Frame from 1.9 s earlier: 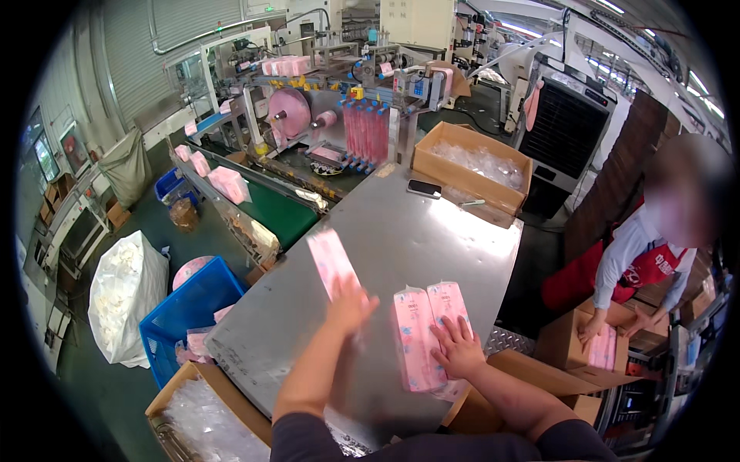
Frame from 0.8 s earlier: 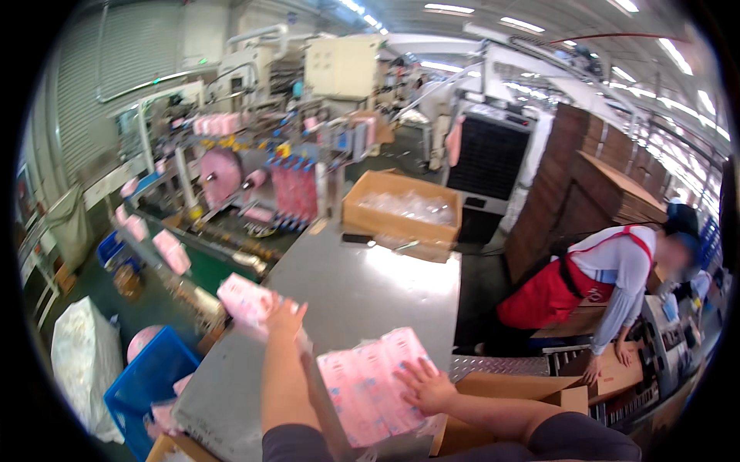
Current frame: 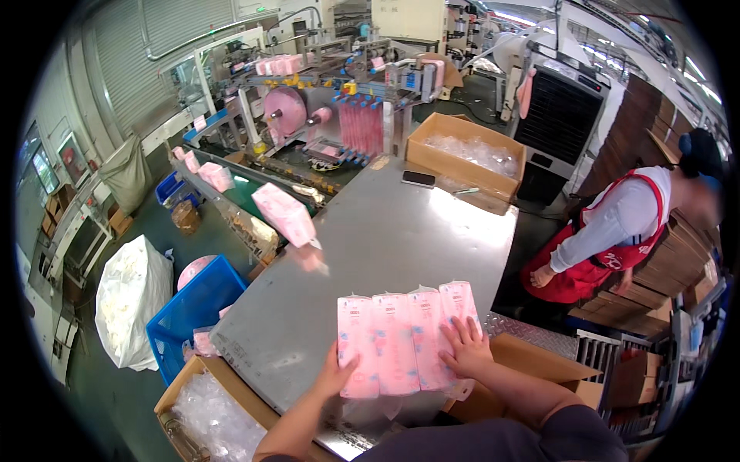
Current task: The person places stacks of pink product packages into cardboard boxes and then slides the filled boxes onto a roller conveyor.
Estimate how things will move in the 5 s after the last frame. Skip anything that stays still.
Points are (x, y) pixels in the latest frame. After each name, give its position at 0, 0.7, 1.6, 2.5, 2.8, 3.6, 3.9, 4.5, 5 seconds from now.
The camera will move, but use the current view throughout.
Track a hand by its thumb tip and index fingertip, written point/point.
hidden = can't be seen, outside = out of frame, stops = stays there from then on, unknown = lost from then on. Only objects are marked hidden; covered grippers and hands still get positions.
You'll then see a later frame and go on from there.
pink tissue pack: (461, 326) (464, 335) (624, 365) (542, 409) (542, 407) hidden hidden hidden hidden
pink tissue pack: (429, 337) (429, 343) (586, 375) (524, 406) (524, 403) hidden hidden hidden hidden
pink tissue pack: (393, 343) (392, 349) (543, 378) (502, 402) (507, 399) hidden hidden hidden hidden
pink tissue pack: (357, 345) (356, 342) (526, 363) (478, 396) (487, 394) hidden hidden hidden hidden
pink tissue pack: (284, 214) (312, 306) (484, 353) (470, 383) (483, 384) hidden hidden hidden hidden
pink tissue pack: (215, 176) (215, 176) (215, 176) (215, 176) (215, 176) (438, 314) (435, 300) (460, 328) (466, 331)
pink tissue pack: hidden (317, 215) (317, 215) (317, 215) (317, 215) (339, 228) (341, 226) (432, 351) (433, 347)
pink tissue pack: hidden hidden (285, 196) (285, 196) (285, 196) (285, 196) (310, 237) (385, 339) (398, 349)
pink tissue pack: hidden hidden hidden hidden hidden (241, 175) (241, 175) (241, 175) (344, 259)
left hand: (361, 360)/(339, 335) (318, 342)/(318, 335) (418, 335)/(432, 338) (467, 423)/(477, 403) (480, 342)/(476, 326) (343, 222)/(320, 209) (341, 229)/(316, 215) (421, 343)/(405, 309) (365, 304)/(356, 291)
right hand: (440, 355)/(446, 327) (465, 333)/(477, 313) (644, 333)/(624, 338) (507, 437)/(510, 418) (524, 407)/(527, 395) (435, 334)/(444, 303) (437, 319)/(444, 289) (444, 367)/(448, 339) (444, 356)/(441, 332)

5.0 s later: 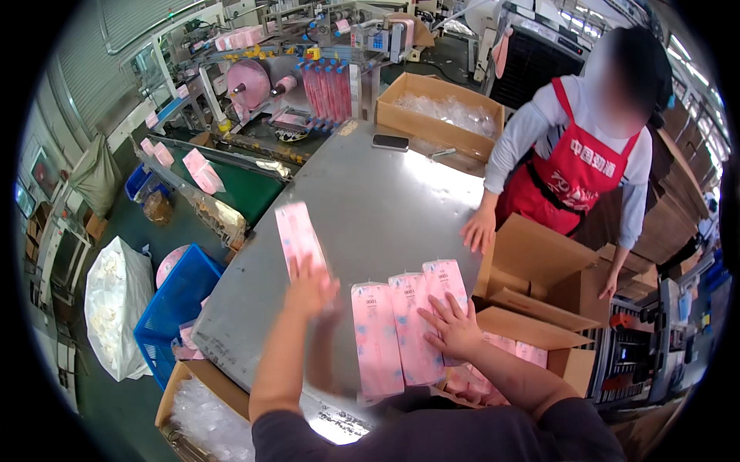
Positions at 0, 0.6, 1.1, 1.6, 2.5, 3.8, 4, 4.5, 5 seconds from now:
pink tissue pack: (449, 306) (453, 320) (458, 332) (441, 334) (527, 383) hidden hidden hidden hidden
pink tissue pack: (415, 329) (417, 339) (418, 340) (413, 342) (537, 376) hidden hidden hidden hidden
pink tissue pack: (377, 341) (375, 344) (376, 339) (380, 343) (537, 370) hidden hidden hidden hidden
pink tissue pack: (302, 245) (333, 352) (334, 326) (349, 345) (549, 364) hidden hidden hidden hidden
pink tissue pack: (202, 171) (202, 171) (278, 249) (294, 342) (482, 361) hidden hidden hidden hidden
cardboard box with red print: (520, 364) (520, 364) (520, 364) (520, 364) (520, 364) (540, 369) (545, 368) (539, 375) (610, 343)
left hand: (336, 286)/(325, 272) (358, 338)/(338, 303) (304, 292)/(299, 282) (282, 329)/(287, 320) (471, 350)/(462, 337) (506, 387)/(511, 352) (496, 371)/(483, 339) (470, 373)/(461, 359) (578, 343)/(570, 330)
right hand: (428, 336)/(422, 310) (427, 362)/(424, 331) (461, 319)/(473, 291) (460, 310)/(438, 315) (553, 373)/(551, 369) (553, 372)/(553, 357) (574, 350)/(585, 334) (543, 386)/(548, 372) (601, 347)/(606, 338)

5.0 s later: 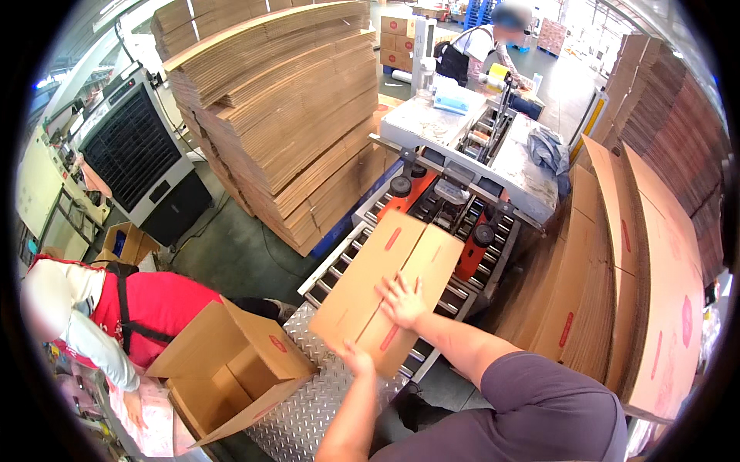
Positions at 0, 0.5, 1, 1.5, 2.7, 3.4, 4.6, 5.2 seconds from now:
cardboard box with red print: (387, 289) (424, 244) (440, 331) (440, 331) hidden hidden hidden hidden
cardboard box with red print: (668, 283) (668, 283) (668, 283) (674, 363) (259, 458) (333, 431) (336, 434) (356, 416)
left hand: (347, 341)/(324, 340) (384, 430)/(388, 432) (314, 441)/(317, 440) (316, 461)/(303, 446) outside outside/(299, 451) outside/(262, 454) outside/(274, 459)
right hand: (382, 306)/(379, 286) (421, 274)/(431, 257) (537, 416)/(551, 411) unknown

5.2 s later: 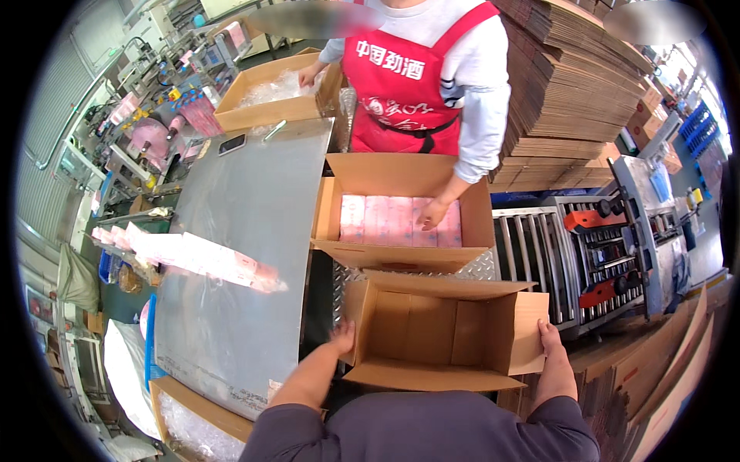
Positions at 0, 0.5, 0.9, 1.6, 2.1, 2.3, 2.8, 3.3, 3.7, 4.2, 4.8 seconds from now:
cardboard box with red print: (439, 331) (409, 322) (421, 296) hidden hidden hidden hidden (414, 293) (416, 317) (413, 323) (355, 325)
clear plastic handle piece: hidden hidden hidden (236, 420) (245, 447) (243, 447) (247, 437) (220, 418) (409, 332) hidden hidden
pink tissue pack: hidden hidden hidden hidden hidden hidden (176, 252) (176, 252) (176, 252) (176, 252) (193, 263)
left hand: (356, 326)/(342, 312) (334, 355)/(343, 352) (280, 380)/(276, 373) (250, 420)/(245, 422) (241, 446)/(237, 447) (242, 448)/(238, 449) (247, 433)/(243, 432) (219, 422)/(213, 420) (380, 337)/(378, 319) (307, 338)/(303, 324) (218, 253)/(205, 245)
right hand: (543, 318)/(539, 323) (516, 304)/(535, 285) (496, 326)/(513, 292) unknown

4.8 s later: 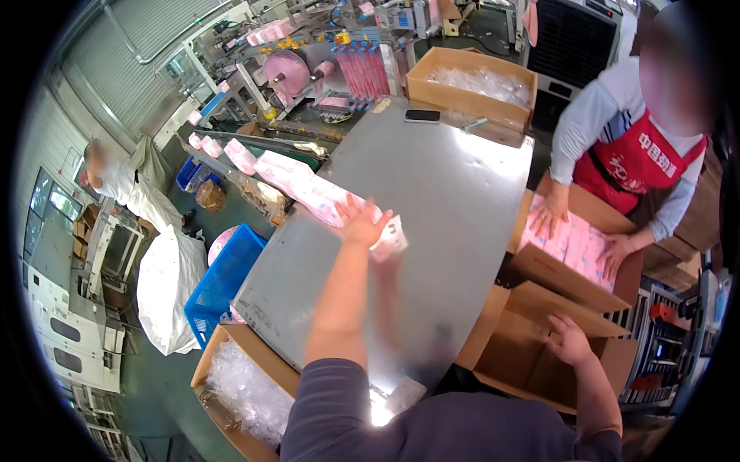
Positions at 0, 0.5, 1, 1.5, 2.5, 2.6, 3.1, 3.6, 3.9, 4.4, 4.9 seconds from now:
cardboard box with red print: (543, 346) (525, 330) stops
pink tissue pack: (345, 214) (452, 252) (460, 236) (460, 235) (474, 267) (474, 274) (473, 272) (479, 282) (487, 287) (639, 316) (574, 373)
pink tissue pack: (284, 173) (316, 184) (395, 237) (404, 239) (426, 277) (426, 280) (426, 276) (431, 279) (442, 288) (605, 311) (565, 361)
pink tissue pack: (240, 156) (240, 156) (240, 156) (330, 216) (376, 282) (375, 284) (376, 276) (381, 276) (393, 284) (585, 302) (561, 351)
pink tissue pack: hidden (211, 146) (211, 146) (211, 146) (345, 277) (345, 283) (338, 275) (345, 275) (359, 285) (551, 292) (547, 342)
pink tissue pack: hidden hidden (205, 143) (205, 143) (205, 143) (205, 143) (297, 171) (313, 265) (328, 285) (503, 275) (531, 335)
left hand: (398, 220)/(378, 204) (386, 185)/(367, 172) (399, 193)/(382, 174) (423, 274)/(417, 241) (402, 334)/(390, 315) (403, 336)/(389, 311) (347, 184)/(334, 173) (339, 332)/(339, 318) (324, 290)/(334, 284) (434, 280)/(453, 276) (491, 364)/(504, 336)
right hand: (550, 343)/(555, 319) (447, 287)/(467, 246) (437, 267)/(446, 235) (440, 266)/(446, 237) (451, 302)/(451, 273) (451, 309)/(453, 281) (452, 314)/(455, 286) (486, 284)/(498, 256) (489, 268)/(470, 273) (619, 289)/(600, 291) (568, 371)/(569, 367)

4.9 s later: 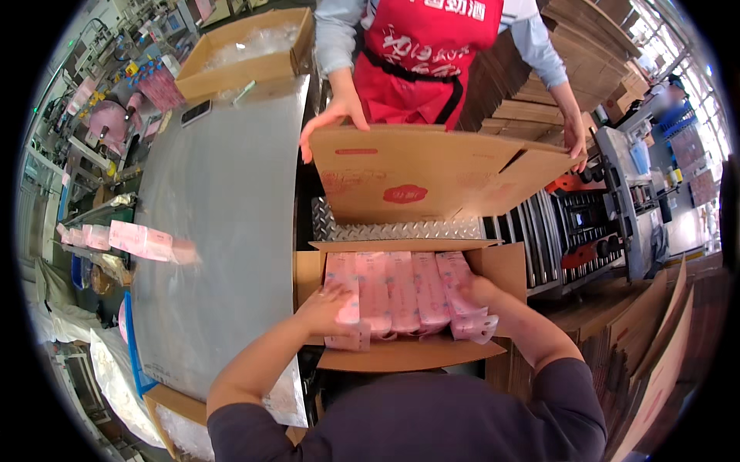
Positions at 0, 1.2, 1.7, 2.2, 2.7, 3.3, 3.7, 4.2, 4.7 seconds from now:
pink tissue pack: (142, 241) (313, 236) (305, 219) (304, 211) (309, 215) (305, 213) (305, 224) (325, 229) (325, 226)
pink tissue pack: (96, 237) (96, 237) (131, 273) (150, 288) (170, 294) (167, 273) (174, 282) (180, 297) (180, 297)
pink tissue pack: hidden (43, 293) (43, 293) (43, 293) (102, 259) (207, 273) (214, 294) (216, 307) (216, 307)
pink tissue pack: hidden (40, 284) (40, 284) (40, 284) (40, 284) (105, 255) (167, 295) (192, 315) (192, 315)
pink tissue pack: hidden hidden hidden (40, 288) (40, 288) (40, 288) (40, 288) (106, 260) (121, 275)
left hand: (349, 329)/(348, 293) (199, 233)/(188, 219) (215, 277)/(197, 253) (234, 273)/(213, 251) (154, 213)/(144, 210) (147, 216)/(141, 217) (221, 332)/(212, 321) (153, 242)/(133, 233) (162, 275)/(159, 281)
right hand: (456, 289)/(458, 282) (262, 272)/(249, 231) (258, 251)/(245, 210) (245, 253)/(246, 211) (236, 263)/(245, 216) (231, 250)/(240, 206) (236, 261)/(241, 219) (266, 313)/(245, 287) (270, 313)/(245, 289)

